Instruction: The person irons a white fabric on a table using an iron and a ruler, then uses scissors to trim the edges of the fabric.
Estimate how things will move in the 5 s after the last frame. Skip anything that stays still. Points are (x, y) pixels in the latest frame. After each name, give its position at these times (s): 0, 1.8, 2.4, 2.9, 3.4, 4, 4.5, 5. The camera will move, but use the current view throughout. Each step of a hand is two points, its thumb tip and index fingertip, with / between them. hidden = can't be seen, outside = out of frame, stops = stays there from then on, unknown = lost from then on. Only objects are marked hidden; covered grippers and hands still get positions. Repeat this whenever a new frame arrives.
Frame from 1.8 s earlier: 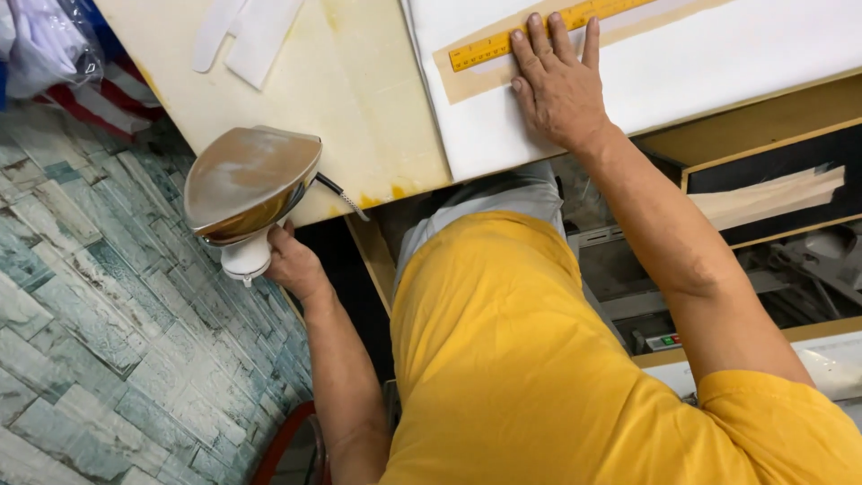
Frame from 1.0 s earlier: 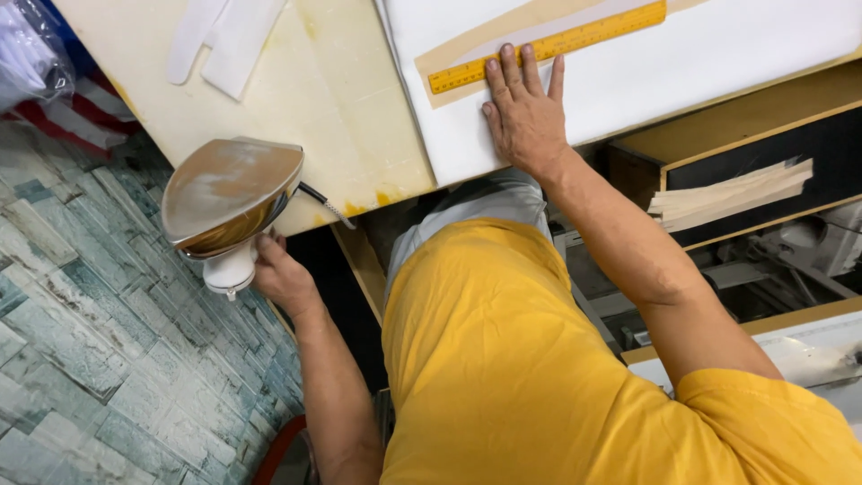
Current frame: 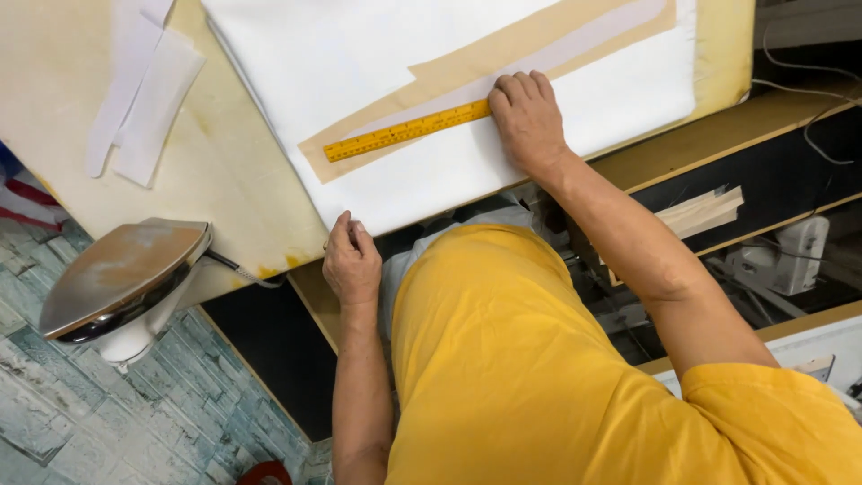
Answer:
yellow ruler: (431, 124) (357, 51) stops
black tailor's scissors: hidden outside (569, 89) (396, 146) (348, 164) (314, 151) (357, 196) (341, 246)
beige fabric piece with white interfacing: (498, 67) (498, 67) (498, 67) (498, 67) (497, 87) (494, 84) (501, 91) (458, 121)
left hand: (357, 227)/(345, 215) (487, 133)/(484, 112) (573, 151)/(582, 148) (421, 190)/(416, 184) (393, 206)/(379, 193) (352, 192)/(342, 186) (390, 235)/(377, 220) (335, 300)/(324, 303)
right hand: (504, 101)/(497, 97) outside (565, 102)/(564, 84) (667, 47)/(667, 43) (643, 27)/(674, 17) (649, 5)/outside (543, 60)/(535, 72) (425, 196)/(424, 163)

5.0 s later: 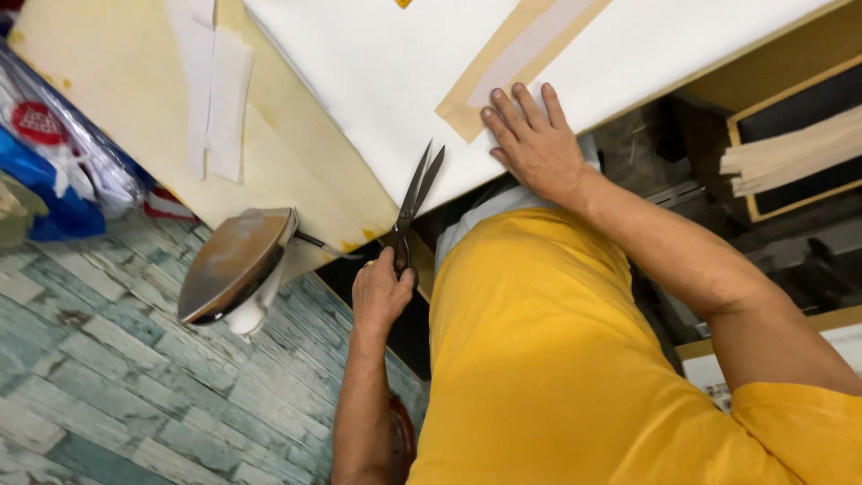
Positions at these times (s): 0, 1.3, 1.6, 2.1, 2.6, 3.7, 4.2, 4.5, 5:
black tailor's scissors: (407, 216) (420, 165) (424, 155) (426, 142) (428, 129) (459, 84) (472, 71) (487, 60) (506, 46)
beige fabric piece with white interfacing: (532, 43) (514, 44) stops
left hand: (406, 272)/(397, 274) (410, 223)/(413, 213) (416, 216)/(417, 203) (412, 203)/(416, 191) (411, 189)/(416, 180) (434, 148)/(438, 138) (444, 133)/(447, 128) (461, 127)/(458, 124) (485, 116)/(480, 119)
right hand: (490, 148)/(483, 110) (489, 151)/(486, 111) (487, 150)/(486, 112) (489, 150)/(488, 111) (488, 150)/(487, 111) (545, 78)/(561, 28) (548, 76)/(563, 26) (549, 76)/(563, 27) (563, 64)/(580, 12)

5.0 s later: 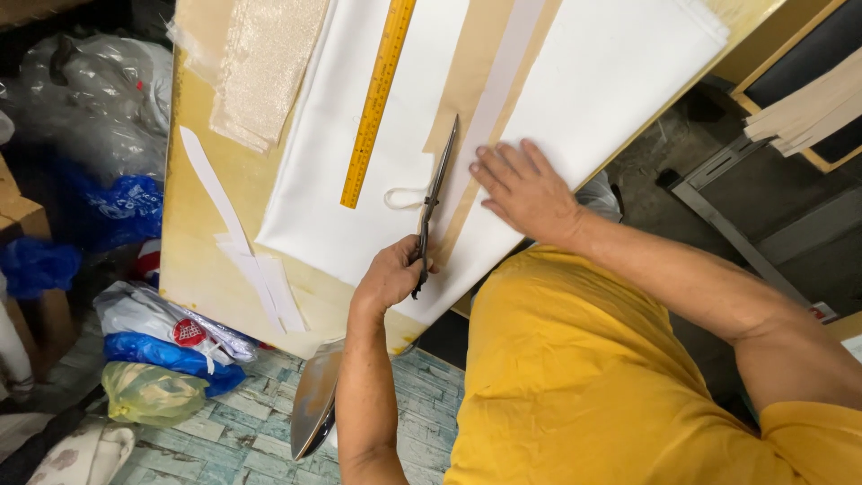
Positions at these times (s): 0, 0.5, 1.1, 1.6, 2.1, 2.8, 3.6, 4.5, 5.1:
black tailor's scissors: (431, 201) (438, 179) (450, 150) (454, 133) (461, 113) (439, 171) (451, 145) (458, 96) (460, 51)
left hand: (431, 264)/(434, 259) (425, 248)/(444, 233) (455, 217)/(455, 211) (460, 203)/(459, 197) (462, 185)/(463, 178) (435, 242)/(428, 242) (444, 218)/(453, 217) (450, 175)/(453, 177) (440, 134)/(453, 133)
right hand: (479, 198)/(470, 166) (499, 123)/(506, 63) (503, 123)/(505, 66) (496, 156)/(489, 112) (497, 158)/(487, 113) (509, 106)/(517, 43) (516, 36)/outside (513, 26)/outside (511, 21)/outside

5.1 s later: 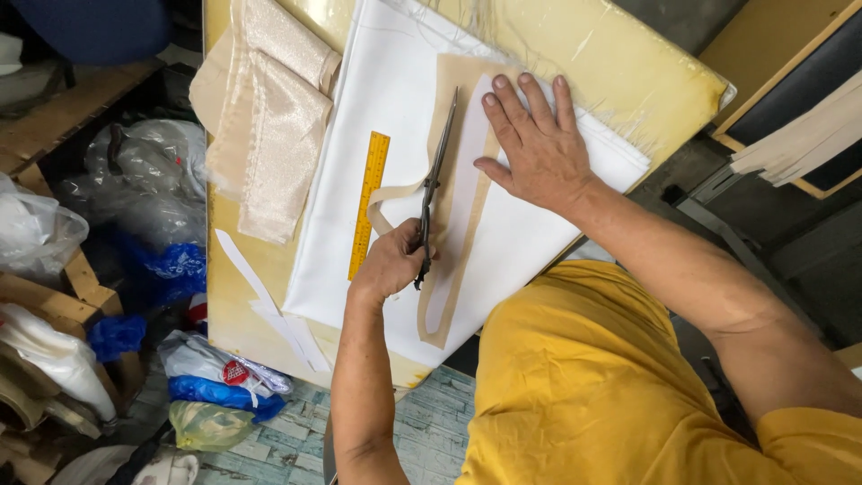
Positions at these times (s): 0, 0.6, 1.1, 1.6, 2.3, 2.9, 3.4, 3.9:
black tailor's scissors: (431, 183) (428, 160) (416, 231) (446, 333) (523, 309) (613, 81) hidden hidden
beige fabric piece with white interfacing: (461, 195) (461, 195) (461, 195) (461, 195) (461, 195) (461, 195) (476, 172) (489, 191)
thin beige fabric offcut: (379, 199) (379, 199) (385, 162) (461, 186) (569, 219) hidden hidden hidden
left hand: (419, 253)/(431, 248) (412, 232)/(429, 218) (423, 300)/(417, 287) (472, 368)/(468, 367) (528, 354)/(521, 348) (604, 220)/(613, 216) (426, 314)/(417, 302) (424, 320)/(395, 315)

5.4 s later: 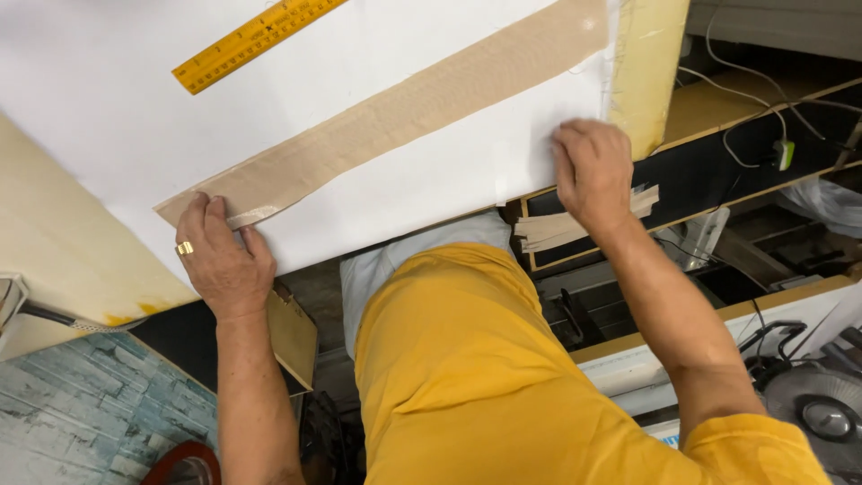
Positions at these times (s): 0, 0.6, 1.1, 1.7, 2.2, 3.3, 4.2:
beige fabric piece with white interfacing: (397, 115) (384, 100) (391, 93) (398, 85) (394, 106) (388, 103) (416, 97)
left hand: (240, 226)/(218, 198) (240, 226)/(215, 202) (230, 223)/(209, 204) (168, 268)/(176, 249) (188, 245)/(200, 238) (188, 226)/(196, 211) (185, 218)/(182, 210)
right hand: (549, 149)/(549, 138) (506, 200)/(518, 198) (493, 207)/(507, 196) (465, 114)/(466, 56) (535, 88)/(519, 54) unknown

